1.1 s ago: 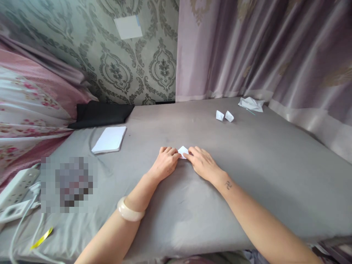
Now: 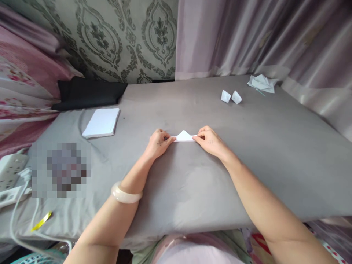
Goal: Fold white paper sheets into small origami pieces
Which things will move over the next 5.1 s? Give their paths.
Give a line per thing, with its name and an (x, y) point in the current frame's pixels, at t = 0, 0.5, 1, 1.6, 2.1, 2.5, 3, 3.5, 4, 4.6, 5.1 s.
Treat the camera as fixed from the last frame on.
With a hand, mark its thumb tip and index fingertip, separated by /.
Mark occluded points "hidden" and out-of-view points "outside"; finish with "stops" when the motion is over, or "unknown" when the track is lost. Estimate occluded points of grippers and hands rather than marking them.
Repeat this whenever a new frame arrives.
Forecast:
white folded paper: (184, 136) (184, 137) (184, 137) (184, 137) (184, 137) (187, 136) (183, 136) (182, 136) (185, 137) (184, 128) (185, 141)
left hand: (175, 138)/(172, 142) (176, 138)/(169, 143) (174, 138)/(169, 142) (173, 138)/(171, 142) (173, 139)/(171, 141) (174, 142)/(188, 140) (172, 144)/(184, 143) (166, 143)/(174, 141) (180, 143)/(182, 141) (179, 131)/(181, 134) (182, 134)/(183, 134)
right hand: (194, 137)/(197, 144) (192, 138)/(202, 142) (193, 138)/(202, 142) (194, 138)/(199, 143) (194, 138)/(199, 142) (198, 137)/(200, 139) (184, 150)/(180, 142) (178, 148)/(177, 139) (191, 145)/(190, 140) (189, 133)/(190, 125) (188, 139)/(186, 142)

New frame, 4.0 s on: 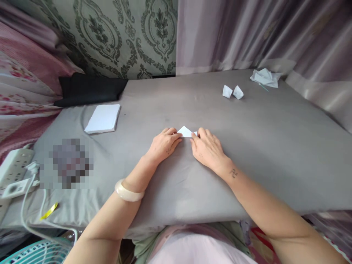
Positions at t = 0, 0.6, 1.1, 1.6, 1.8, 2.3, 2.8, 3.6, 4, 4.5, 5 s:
white folded paper: (185, 132) (184, 123) (185, 136) (185, 131) (187, 132) (187, 134) (189, 138) (189, 140) (188, 144) (185, 148) (184, 146)
left hand: (180, 139)/(183, 136) (179, 126)/(181, 130) (182, 129)/(183, 128) (180, 130)/(185, 130) (180, 131)/(185, 130) (181, 132)/(186, 133) (185, 134)/(190, 134) (185, 133)/(189, 134) (182, 131)/(186, 132) stops
right hand: (191, 140)/(191, 136) (189, 128)/(190, 120) (188, 134)/(186, 136) (192, 133)/(189, 132) (192, 134)/(189, 136) (193, 136)/(189, 138) (191, 134)/(187, 135) (195, 135)/(186, 135) (197, 137)/(182, 133) (194, 140)/(182, 135) (195, 141)/(183, 138)

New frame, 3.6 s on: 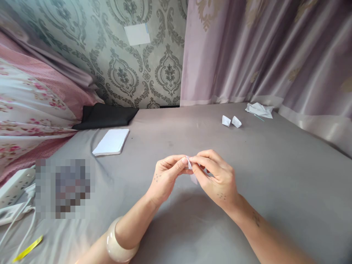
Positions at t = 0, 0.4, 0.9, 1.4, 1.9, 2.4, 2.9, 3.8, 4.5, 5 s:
white folded paper: (191, 166) (190, 170) (187, 175) (186, 173) (187, 172) (191, 170) (188, 171) (187, 178) stops
left hand: (187, 160)/(191, 161) (184, 157)/(188, 159) (182, 157)/(186, 157) (183, 157)/(186, 159) (181, 155)/(183, 157) (184, 158)/(187, 160) (187, 161)/(189, 164) (184, 159)/(184, 164) (185, 159)/(185, 159) (186, 159)/(186, 160)
right hand: (196, 162)/(188, 162) (199, 164)/(185, 159) (196, 167)/(184, 161) (197, 168)/(185, 164) (197, 172)/(182, 166) (193, 162)/(189, 168) (194, 164)/(191, 168) (188, 163)/(189, 161) (192, 164)/(183, 158) (188, 163)/(187, 160)

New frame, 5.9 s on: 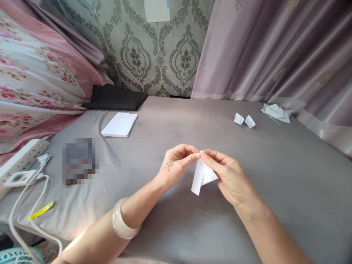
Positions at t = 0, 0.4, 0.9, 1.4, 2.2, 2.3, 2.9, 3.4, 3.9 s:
white folded paper: (202, 174) (202, 176) (201, 174) (199, 175) (197, 178) (197, 178) (218, 167) (209, 150) (204, 156)
left hand: (201, 154)/(199, 155) (202, 157)/(202, 154) (198, 154)/(195, 157) (200, 153)/(197, 159) (200, 153)/(190, 164) (199, 152)/(190, 163) (205, 167)/(214, 165) (207, 163)/(205, 159) (200, 152)/(202, 152)
right hand: (203, 154)/(200, 154) (203, 154)/(199, 157) (199, 154)/(196, 156) (198, 156)/(196, 165) (194, 160)/(198, 170) (193, 159)/(195, 169) (206, 163)/(211, 169) (209, 156)/(206, 153) (201, 163)/(200, 165)

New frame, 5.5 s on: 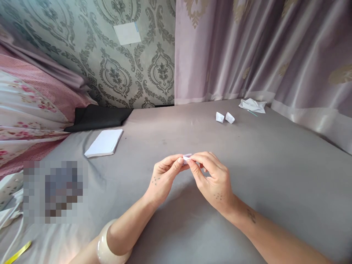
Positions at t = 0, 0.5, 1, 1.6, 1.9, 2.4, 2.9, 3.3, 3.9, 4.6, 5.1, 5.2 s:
white folded paper: (187, 158) (186, 159) (186, 157) (186, 160) (187, 163) (182, 166) (183, 175) (182, 173) (188, 172) (187, 177) (180, 180) (179, 180)
left hand: (183, 160)/(189, 158) (183, 160)/(188, 157) (184, 160)/(189, 158) (185, 161)/(190, 159) (185, 162)/(191, 159) (179, 158)/(182, 162) (181, 158)/(184, 160) (181, 158)/(184, 158) (189, 165)/(190, 168) (182, 160)/(183, 164) (179, 160)/(180, 164) (179, 158)/(180, 163)
right hand: (191, 162)/(187, 162) (191, 163)/(184, 158) (187, 160)/(187, 160) (188, 159)/(186, 161) (189, 159)/(186, 164) (183, 165)/(179, 168) (184, 163)/(188, 177) (184, 163)/(181, 159) (187, 160)/(186, 156) (185, 162)/(184, 161) (186, 167)/(178, 165) (189, 168)/(177, 162)

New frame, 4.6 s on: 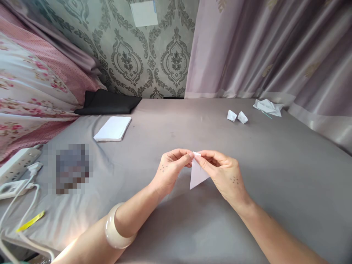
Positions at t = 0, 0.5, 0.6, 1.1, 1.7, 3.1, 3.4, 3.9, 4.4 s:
white folded paper: (197, 172) (191, 174) (190, 174) (183, 177) (195, 175) (213, 152) stops
left hand: (194, 154)/(195, 159) (192, 154)/(192, 159) (192, 152)/(191, 157) (188, 154)/(183, 158) (194, 156)/(191, 160) (203, 151)/(200, 152) (217, 162)/(212, 153) (210, 151)/(207, 156) (215, 156)/(208, 167)
right hand: (197, 157)/(196, 156) (198, 162)/(190, 159) (200, 163)/(189, 156) (193, 170)/(182, 160) (195, 159)/(190, 167) (215, 141)/(215, 147) (220, 140)/(219, 145) (220, 140)/(217, 143) (217, 140)/(215, 146)

